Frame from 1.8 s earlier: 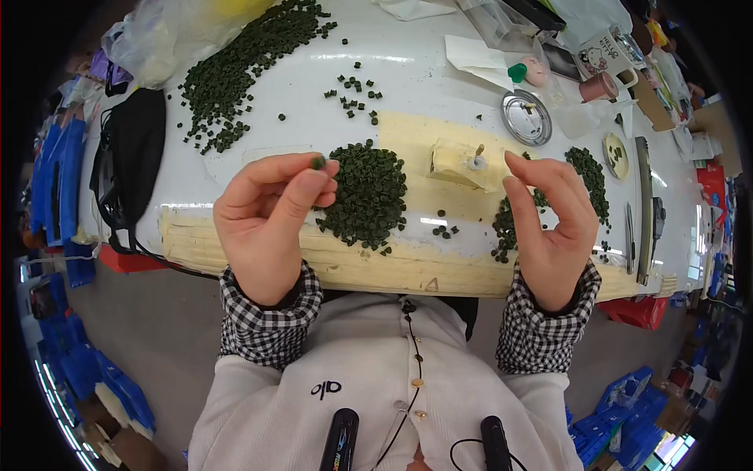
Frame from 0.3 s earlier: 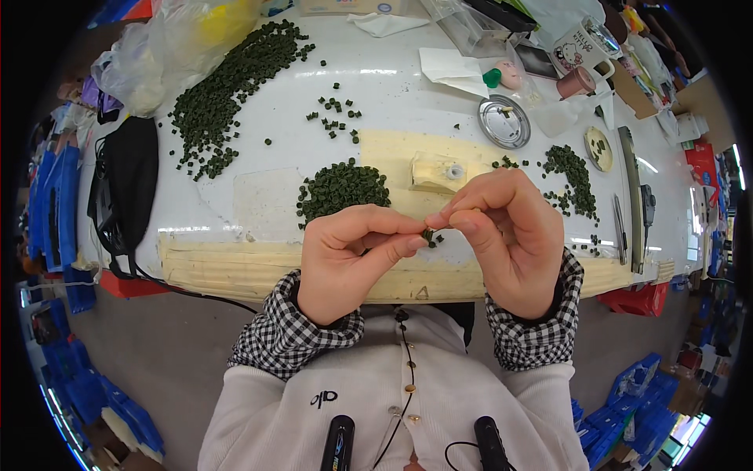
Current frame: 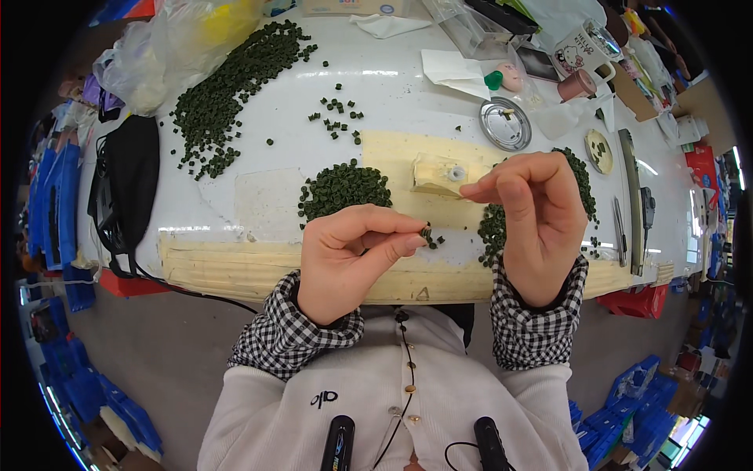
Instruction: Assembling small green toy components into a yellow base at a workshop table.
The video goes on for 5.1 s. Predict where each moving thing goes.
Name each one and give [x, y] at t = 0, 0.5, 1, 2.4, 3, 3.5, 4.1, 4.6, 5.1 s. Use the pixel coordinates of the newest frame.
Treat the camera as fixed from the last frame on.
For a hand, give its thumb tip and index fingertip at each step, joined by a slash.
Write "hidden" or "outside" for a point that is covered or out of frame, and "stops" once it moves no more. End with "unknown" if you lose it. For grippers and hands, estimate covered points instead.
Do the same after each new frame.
thin needle applicator with brown handle: [456, 199] [461, 162] stops
small green toy wheel: hidden hidden hidden hidden hidden hidden hidden [305, 206] [432, 229]
left hand: [410, 241]/[415, 226] [402, 235]/[407, 214] [408, 238]/[411, 218] [410, 243]/[412, 231] [415, 249]/[416, 236] [410, 253]/[419, 245] [375, 273]/[376, 261] [305, 218]/[306, 202] [418, 233]/[436, 215]
right hand: [498, 180]/[496, 181] [477, 170]/[486, 154] [437, 250]/[431, 215] [439, 257]/[429, 228] [462, 249]/[462, 218] [488, 241]/[494, 232] [488, 235]/[489, 226] [479, 240]/[480, 227] [472, 242]/[464, 222]

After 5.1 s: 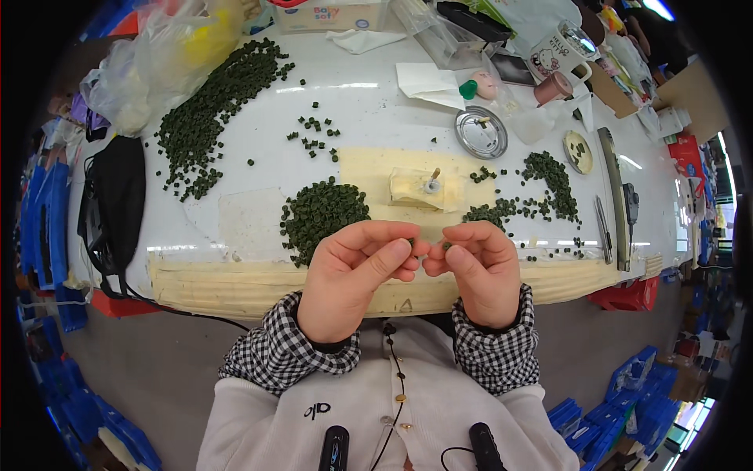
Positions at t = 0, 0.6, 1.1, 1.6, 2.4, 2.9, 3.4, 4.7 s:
small green toy wheel: [409, 243] [388, 241] [380, 244] [372, 247] [407, 240] [399, 230] [399, 228] [404, 239]
small green toy disc: [447, 246] [431, 243] [443, 270] [419, 267] [414, 240] [402, 230] [402, 229] [407, 239]
left hand: [396, 247]/[413, 228] [376, 248]/[385, 232] [310, 319]/[316, 301] [362, 259]/[369, 238] [394, 254]/[398, 236] [388, 243]/[391, 222] [385, 243]/[390, 222] [389, 248]/[398, 233]
right hand: [451, 253]/[441, 234] [433, 255]/[427, 230] [441, 281]/[441, 261] [421, 279]/[423, 263] [420, 247]/[420, 229] [410, 255]/[405, 224] [413, 258]/[409, 228] [419, 263]/[411, 234]

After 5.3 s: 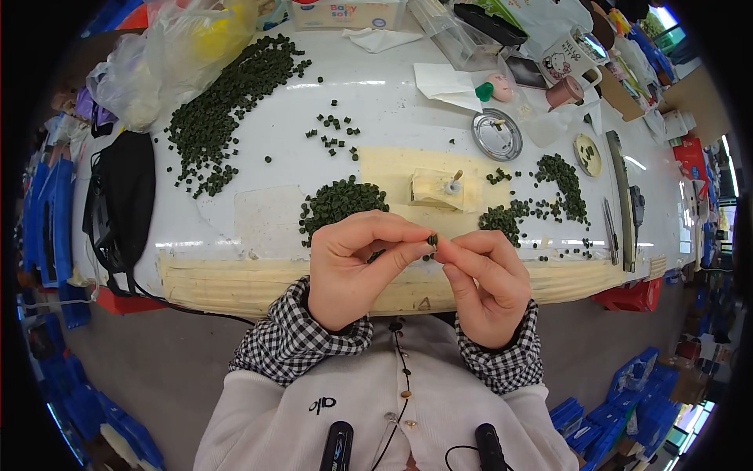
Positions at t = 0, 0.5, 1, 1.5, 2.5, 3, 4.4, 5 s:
thin needle applicator with brown handle: [456, 177] [456, 177] [456, 177] [457, 224] [457, 176] stops
left hand: [417, 252]/[425, 235] [417, 250]/[424, 231] [412, 244]/[418, 223] [410, 242]/[418, 226] [412, 241]/[418, 222] [412, 239]/[416, 221] [419, 251]/[424, 233] [417, 263]/[421, 252]
right hand: [445, 265]/[440, 238] [444, 265]/[438, 235] [466, 185]/[468, 166] [466, 218]/[471, 206] [467, 179]/[473, 170] [446, 250]/[440, 224] [446, 262]/[441, 234] [495, 238]/[496, 223]

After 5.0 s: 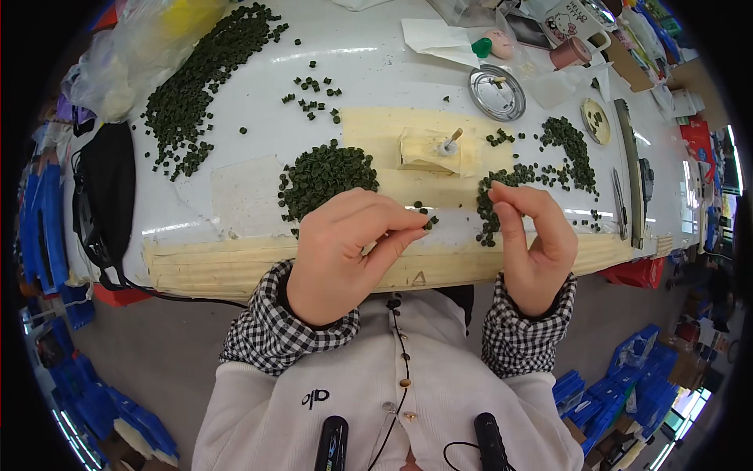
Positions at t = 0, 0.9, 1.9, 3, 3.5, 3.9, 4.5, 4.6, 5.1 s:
small green toy wheel: hidden hidden [421, 225] [428, 236] [425, 222] [422, 221] [419, 222] [420, 222] [417, 208]
small green toy disc: hidden hidden [456, 230] [435, 236] [428, 222] [427, 221] [423, 222] [424, 222] [420, 206]
left hand: [409, 235]/[413, 223] [377, 235]/[375, 227] [409, 231]/[423, 211] [413, 245]/[420, 228] [412, 233]/[418, 214] [407, 231]/[413, 214] [400, 232]/[412, 216] [404, 233]/[414, 215] [403, 223]/[410, 199]
right hand: [498, 207]/[499, 190] [482, 213]/[490, 207] [460, 236]/[447, 214] [434, 247]/[438, 226] [436, 240]/[436, 214] [432, 242]/[433, 218] [432, 244]/[427, 221] [433, 243]/[429, 220] [487, 157]/[496, 132]

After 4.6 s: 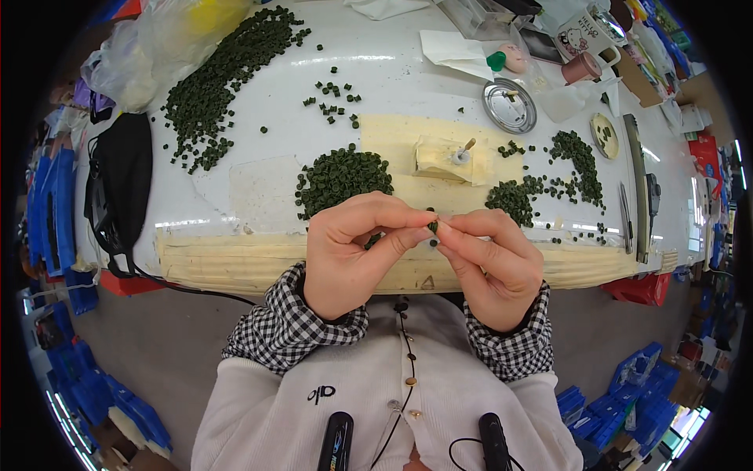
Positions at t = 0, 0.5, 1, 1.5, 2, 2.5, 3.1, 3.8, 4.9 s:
thin needle applicator with brown handle: [469, 145] [469, 145] [500, 186] [459, 209] [474, 146] [463, 145] stops
small green toy wheel: [432, 226] [429, 212] [431, 210] [433, 214] [431, 213] [428, 209] [431, 216] [436, 244] hidden
small green toy disc: [435, 226] [433, 211] [435, 210] [436, 214] [434, 213] [433, 209] [434, 216] hidden hidden
left hand: [416, 237]/[427, 219] [416, 227]/[423, 204] [417, 226]/[422, 201] [420, 229]/[426, 207] [416, 228]/[424, 205] [413, 223]/[422, 203] [416, 227]/[427, 209] [420, 248]/[429, 237] [418, 232]/[425, 220]
right hand: [444, 247]/[440, 224] [498, 167]/[507, 143] [504, 180]/[518, 171] [476, 200]/[475, 189] [485, 140]/[496, 136] [452, 239]/[445, 204] [446, 247]/[438, 212] [494, 228]/[499, 221] [457, 248]/[452, 226]

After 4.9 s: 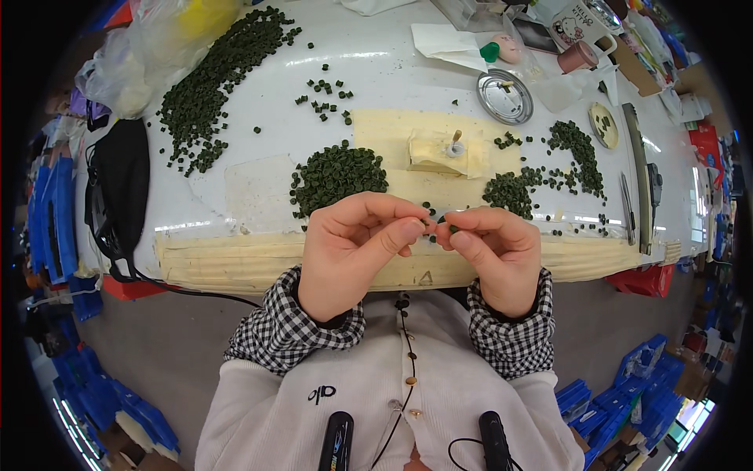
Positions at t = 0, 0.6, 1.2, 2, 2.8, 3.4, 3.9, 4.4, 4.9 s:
small green toy wheel: [424, 223] [427, 222] [428, 219] [417, 208] [420, 216] [423, 214] [428, 227] [433, 234] [433, 234]
small green toy disc: [454, 230] [433, 224] [431, 220] [422, 207] [423, 216] [427, 214] [432, 226] [437, 234] [437, 234]
left hand: [413, 227]/[420, 214] [411, 222]/[423, 213] [416, 221]/[422, 212] [402, 220]/[404, 198] [409, 228]/[413, 211] [410, 231]/[412, 209] [412, 241]/[417, 220] [415, 248]/[421, 230] [415, 245]/[423, 227]
right hand: [454, 242]/[448, 220] [434, 235]/[437, 216] [431, 236]/[434, 212] [433, 238]/[429, 206] [433, 240]/[425, 216] [438, 239]/[431, 210] [437, 239]/[437, 220] [441, 240]/[443, 224] [440, 238]/[444, 225]

